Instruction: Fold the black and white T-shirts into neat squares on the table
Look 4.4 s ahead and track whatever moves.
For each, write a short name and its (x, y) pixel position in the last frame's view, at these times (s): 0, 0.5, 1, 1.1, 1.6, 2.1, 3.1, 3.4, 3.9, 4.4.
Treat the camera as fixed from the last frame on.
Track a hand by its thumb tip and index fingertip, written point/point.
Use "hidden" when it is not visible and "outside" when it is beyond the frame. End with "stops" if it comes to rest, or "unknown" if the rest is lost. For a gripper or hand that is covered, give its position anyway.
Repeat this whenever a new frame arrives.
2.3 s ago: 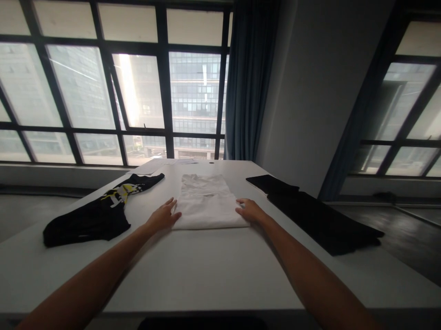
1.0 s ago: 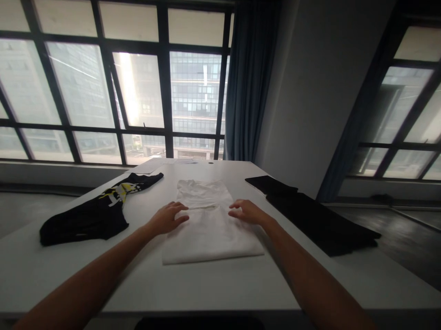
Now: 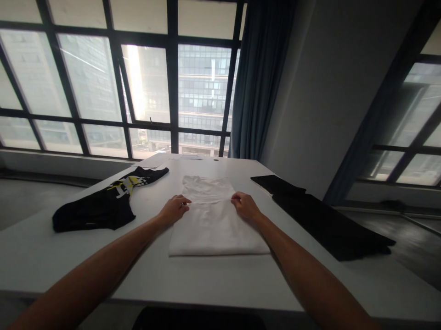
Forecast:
left hand: (187, 206)/(190, 205) (185, 200)/(186, 201) (186, 203)/(187, 204) (187, 201)/(188, 203) (201, 230)/(208, 217) (190, 224)/(199, 217) (176, 205)/(178, 212) (180, 191)/(182, 199) (184, 217)/(189, 211) (191, 210)/(190, 206)
right hand: (232, 201)/(231, 201) (234, 201)/(232, 201) (240, 205)/(240, 205) (240, 202)/(239, 202) (228, 212)/(227, 203) (237, 211)/(232, 203) (258, 210)/(249, 211) (235, 187)/(236, 195) (248, 201)/(239, 201) (247, 205)/(242, 200)

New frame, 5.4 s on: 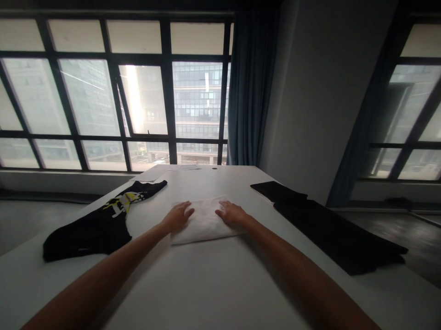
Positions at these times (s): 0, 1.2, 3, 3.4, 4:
white T-shirt: (205, 221) (204, 222) (339, 231) stops
black T-shirt with yellow and white print: (103, 221) (103, 221) (103, 221) (107, 219) (204, 239)
left hand: (195, 210)/(193, 204) (188, 233)/(183, 219) (141, 204)/(130, 199) (144, 213)/(141, 210) (230, 264)/(237, 272)

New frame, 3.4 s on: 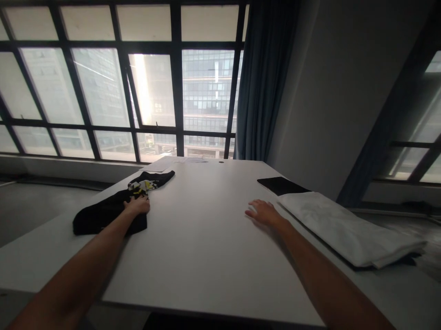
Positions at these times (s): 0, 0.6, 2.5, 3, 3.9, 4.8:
black T-shirt with yellow and white print: (122, 204) (213, 225) (203, 226) (204, 222) (208, 231) (208, 213)
left hand: (154, 201)/(151, 198) (236, 250)/(242, 258) (191, 213)/(192, 214) (173, 210)/(172, 200) (182, 204)/(184, 201) (192, 205)/(187, 198)
right hand: (247, 210)/(248, 204) (251, 210)/(241, 198) (257, 209)/(254, 204) (271, 231)/(273, 224) (253, 203)/(251, 197) (239, 207)/(243, 201)

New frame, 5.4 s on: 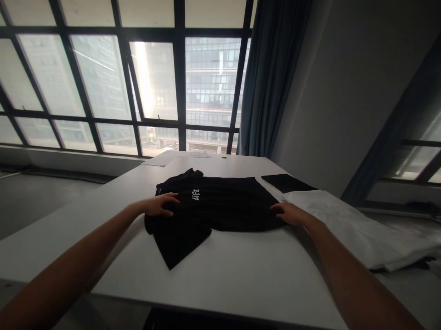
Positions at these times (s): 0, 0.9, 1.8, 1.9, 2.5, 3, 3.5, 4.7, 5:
black T-shirt with yellow and white print: (210, 207) (218, 210) (215, 201) (215, 201) (216, 206) (219, 207) (217, 203) (220, 222) (222, 222)
left hand: (172, 217)/(179, 204) (153, 227)/(156, 227) (161, 208)/(161, 197) (160, 210)/(162, 197) (149, 220)/(160, 204) (179, 201)/(177, 193) (168, 189)/(166, 185) (189, 183)/(186, 178) (192, 180)/(191, 178)
right hand: (278, 218)/(269, 210) (283, 222)/(286, 225) (275, 200)/(278, 198) (272, 209)/(275, 198) (285, 218)/(278, 202) (282, 212)/(276, 202) (279, 205)/(278, 196) (260, 201)/(257, 193) (262, 199)/(261, 196)

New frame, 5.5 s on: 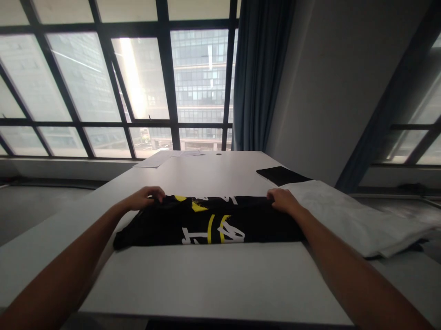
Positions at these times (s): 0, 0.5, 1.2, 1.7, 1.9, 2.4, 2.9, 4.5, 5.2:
black T-shirt with yellow and white print: (212, 221) (213, 220) (210, 201) (211, 202) (211, 202) (209, 200) (209, 204) (231, 222) (226, 217)
left hand: (159, 201)/(164, 198) (164, 195)/(165, 204) (161, 183)/(161, 178) (146, 209)/(143, 208) (145, 208)/(141, 208) (135, 204)/(137, 203) (173, 205)/(175, 195) (188, 196)/(184, 190) (203, 187)/(197, 182)
right hand: (276, 203)/(269, 200) (274, 203)/(268, 203) (264, 189)/(265, 183) (273, 204)/(276, 196) (278, 201)/(277, 195) (282, 202)/(280, 194) (260, 204)/(258, 196) (264, 208)/(260, 205) (250, 216)/(249, 213)

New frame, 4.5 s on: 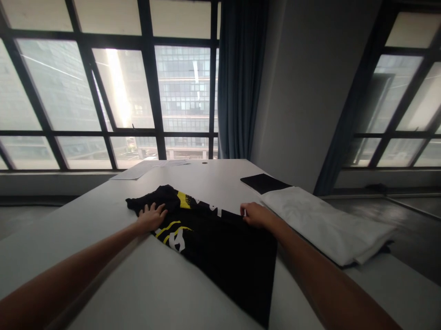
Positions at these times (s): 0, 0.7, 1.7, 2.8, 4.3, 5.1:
black T-shirt with yellow and white print: (214, 237) (208, 232) (195, 215) (188, 224) (183, 229) (188, 241)
left hand: (168, 210)/(164, 204) (184, 199)/(179, 194) (182, 245)/(186, 227) (173, 270)/(174, 267) (147, 277)/(153, 271) (151, 262)/(153, 257)
right hand: (246, 219)/(242, 216) (230, 231)/(231, 226) (225, 234)/(211, 231) (214, 242)/(212, 240) (205, 241)/(205, 247) (219, 248)/(216, 251)

